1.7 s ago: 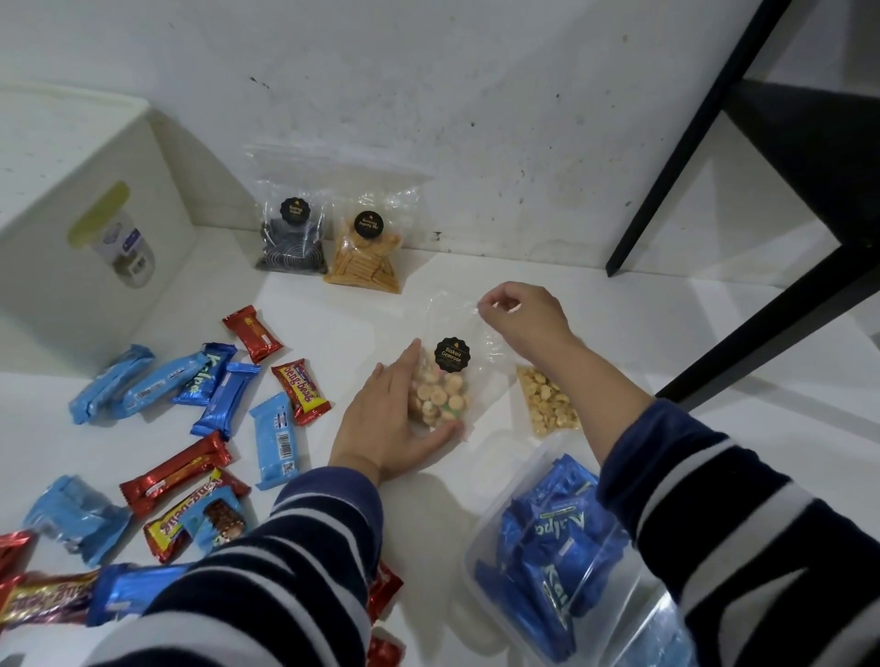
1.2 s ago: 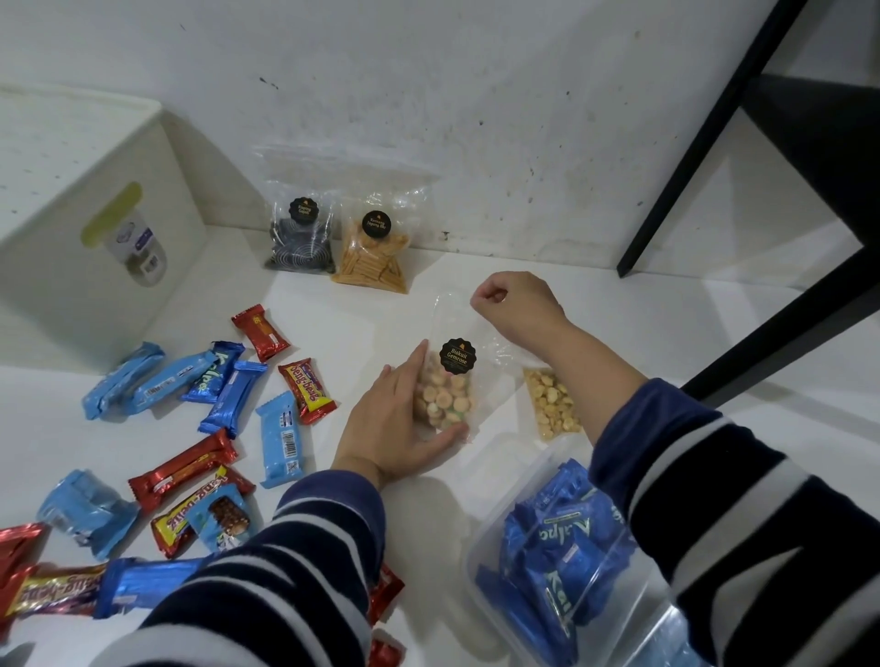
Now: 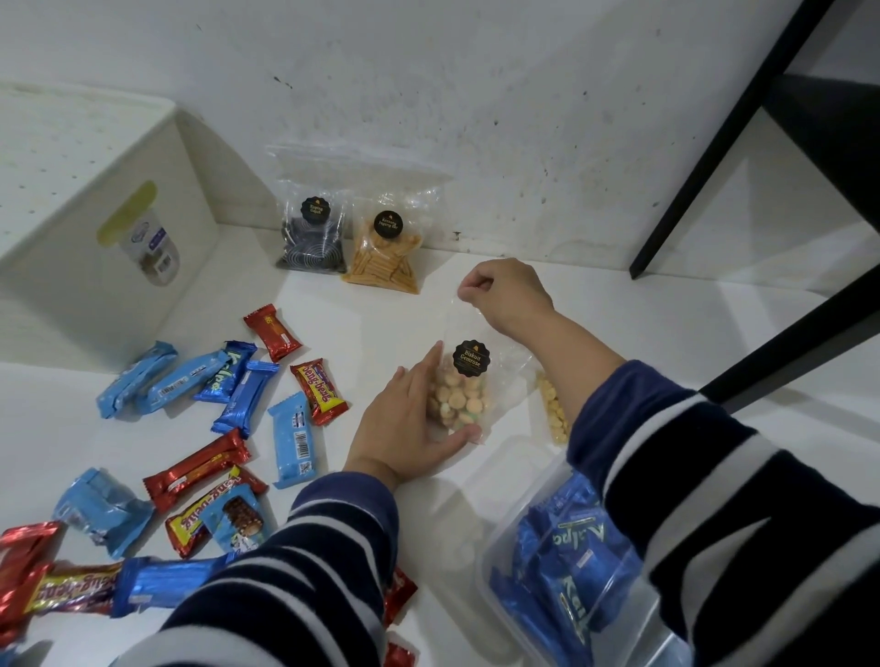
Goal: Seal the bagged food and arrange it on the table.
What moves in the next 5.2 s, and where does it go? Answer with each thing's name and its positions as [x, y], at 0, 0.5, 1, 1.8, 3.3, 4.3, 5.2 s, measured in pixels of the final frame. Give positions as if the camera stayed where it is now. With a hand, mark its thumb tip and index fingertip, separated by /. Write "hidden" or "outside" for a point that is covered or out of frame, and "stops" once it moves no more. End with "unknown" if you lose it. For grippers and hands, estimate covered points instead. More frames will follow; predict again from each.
clear bag of pastel round snacks: [465, 377] [463, 375] [466, 373] [453, 430] [455, 251] stops
clear bag of yellow nuts: [554, 410] [554, 410] [554, 410] [554, 410] hidden [620, 403] [454, 403]
left hand: [484, 425]/[437, 338] [479, 425]/[437, 339] [478, 422]/[436, 337] [458, 357]/[465, 375] [466, 470]/[415, 369] [610, 436]/[608, 372] [463, 438]/[427, 363]
right hand: [463, 290]/[458, 297] [525, 320]/[510, 319] [552, 331]/[523, 321] [485, 369]/[478, 373] [473, 252]/[471, 207] [701, 423]/[690, 449] [519, 357]/[513, 354]

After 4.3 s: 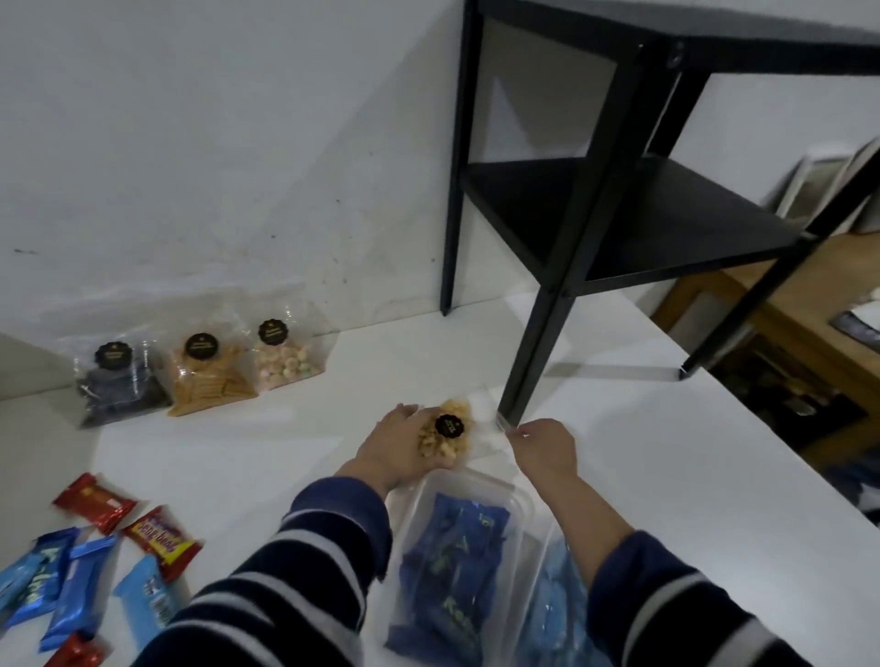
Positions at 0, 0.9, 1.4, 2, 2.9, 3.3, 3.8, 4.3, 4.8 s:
clear bag of yellow nuts: [448, 432] [309, 492] [323, 505] [333, 507] [333, 498] [331, 511] [332, 511] [331, 510] [329, 473]
left hand: [453, 460]/[440, 406] [331, 522]/[274, 468] [287, 424]/[297, 418] [310, 423]/[319, 428] [295, 410]/[282, 417] [315, 415]/[330, 424] [319, 432]/[329, 441] [321, 448]/[297, 431] [328, 498]/[286, 439]
right hand: [508, 421]/[510, 444] [346, 436]/[340, 435] [351, 433]/[352, 437] [346, 430]/[346, 435] [370, 426]/[347, 433] [342, 427]/[339, 442] [345, 445]/[341, 461] [351, 422]/[343, 445] [344, 452]/[371, 405]

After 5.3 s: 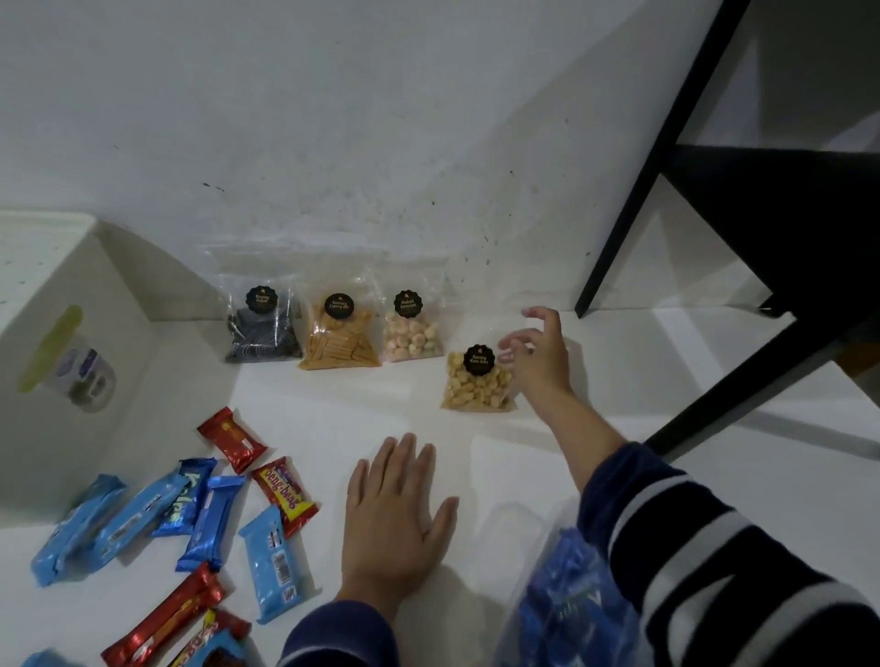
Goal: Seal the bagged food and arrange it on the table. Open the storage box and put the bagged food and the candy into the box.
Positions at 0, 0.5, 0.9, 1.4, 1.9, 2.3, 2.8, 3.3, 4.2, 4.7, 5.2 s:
clear bag of yellow nuts: [480, 373] [474, 327] stops
white perforated box lid: [30, 254] [30, 254] [30, 254] [30, 254] [30, 254] [30, 254] [100, 311] [89, 323] outside outside outside
left hand: [451, 490]/[429, 432] [454, 506]/[433, 459] [448, 500]/[428, 447] outside/[320, 662] unknown
right hand: [520, 345]/[521, 316] [503, 294]/[503, 275] [506, 402]/[506, 381] outside/[432, 659] unknown

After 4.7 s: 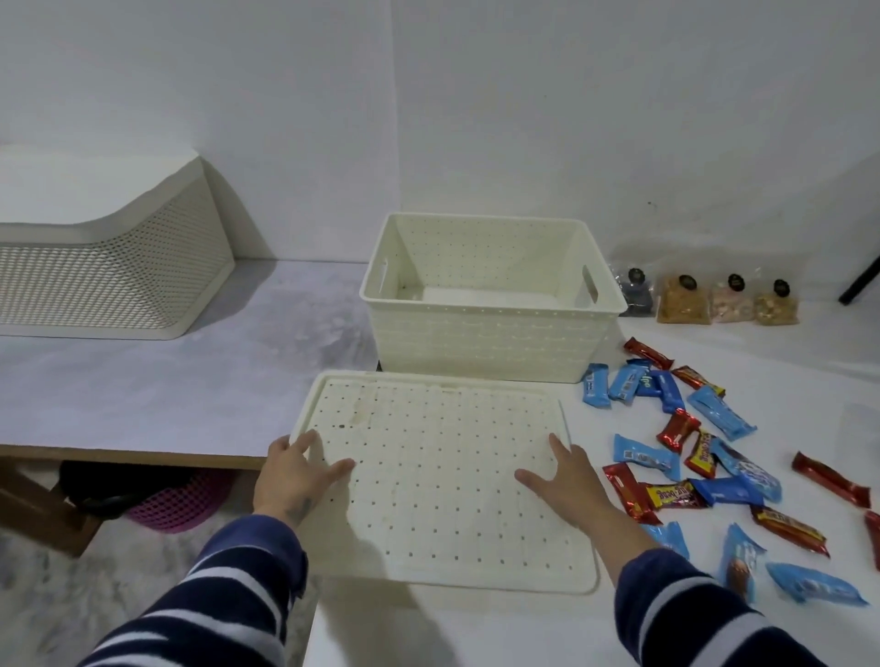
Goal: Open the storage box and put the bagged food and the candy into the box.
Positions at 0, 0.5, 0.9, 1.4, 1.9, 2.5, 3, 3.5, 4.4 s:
clear bag of dark cookies: [635, 292] [635, 292] [635, 292] [635, 292] [639, 289] [629, 288] [634, 196] [461, 260] [432, 271]
clear bag of orange snack sticks: [683, 297] [683, 297] [683, 297] [683, 297] [681, 299] [659, 304] [669, 214] [505, 269] [464, 306]
white perforated box lid: [440, 476] [469, 436] stops
left hand: [352, 458]/[311, 430] [360, 444]/[338, 419] [504, 428]/[496, 404] [690, 372]/[678, 357] [644, 297]/[628, 278] [631, 295]/[618, 266] [632, 201]/[616, 161] [460, 267]/[443, 234] [431, 271]/[426, 265]
right hand: [515, 467]/[553, 431] [534, 468]/[549, 443] [624, 477]/[633, 448] [746, 391]/[745, 377] [708, 295]/[699, 280] [686, 293]/[682, 277] [699, 203]/[713, 173] [519, 251]/[527, 223] [485, 270]/[487, 254]

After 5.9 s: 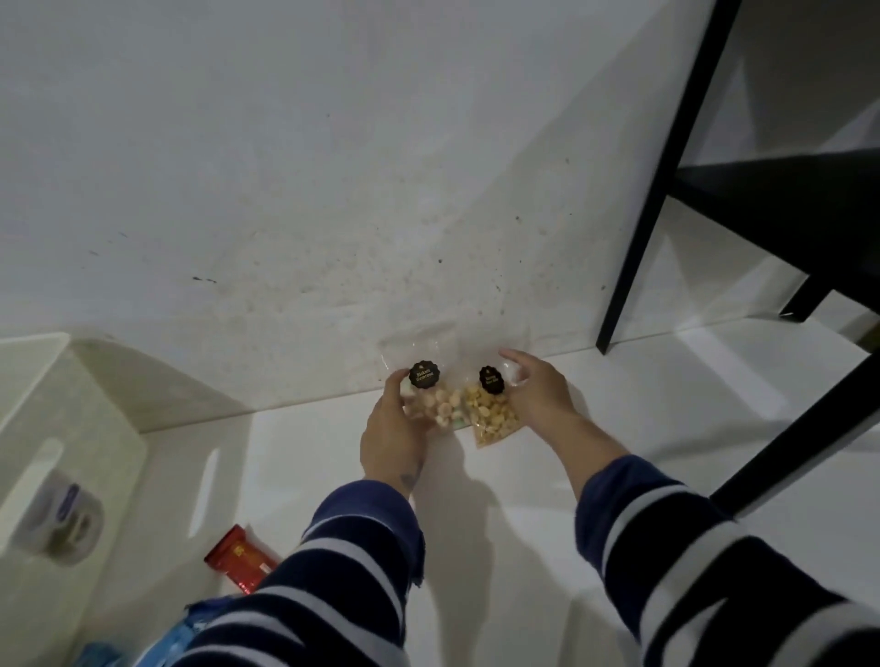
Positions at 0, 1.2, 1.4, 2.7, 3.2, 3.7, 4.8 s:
clear bag of pastel round snacks: [430, 392] outside outside outside stops
clear bag of yellow nuts: [492, 400] outside outside [19, 451] stops
left hand: [425, 416]/[413, 366] outside outside outside/[16, 483] outside outside outside/[676, 663]
right hand: [517, 387]/[502, 349] outside outside outside/[83, 524] outside outside outside

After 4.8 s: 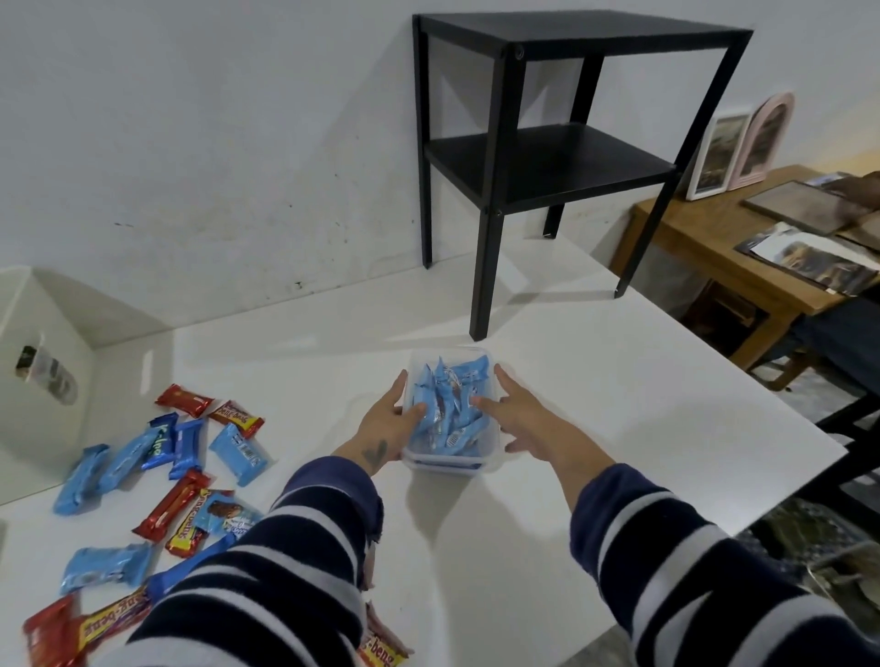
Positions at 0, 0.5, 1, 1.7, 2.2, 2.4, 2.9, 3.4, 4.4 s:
clear tub of dark blue candy packs: [448, 463] [400, 430] outside outside hidden hidden hidden hidden hidden
clear tub of light blue candy packs: [450, 406] [396, 373] outside outside outside outside outside stops
left hand: [422, 400]/[403, 370] [362, 371]/[337, 334] outside outside outside outside outside outside/[23, 357] outside/[114, 625]
right hand: [466, 397]/[494, 366] [413, 364]/[441, 322] [32, 283]/[100, 230] outside outside outside outside [94, 425]/[118, 409] outside/[295, 534]

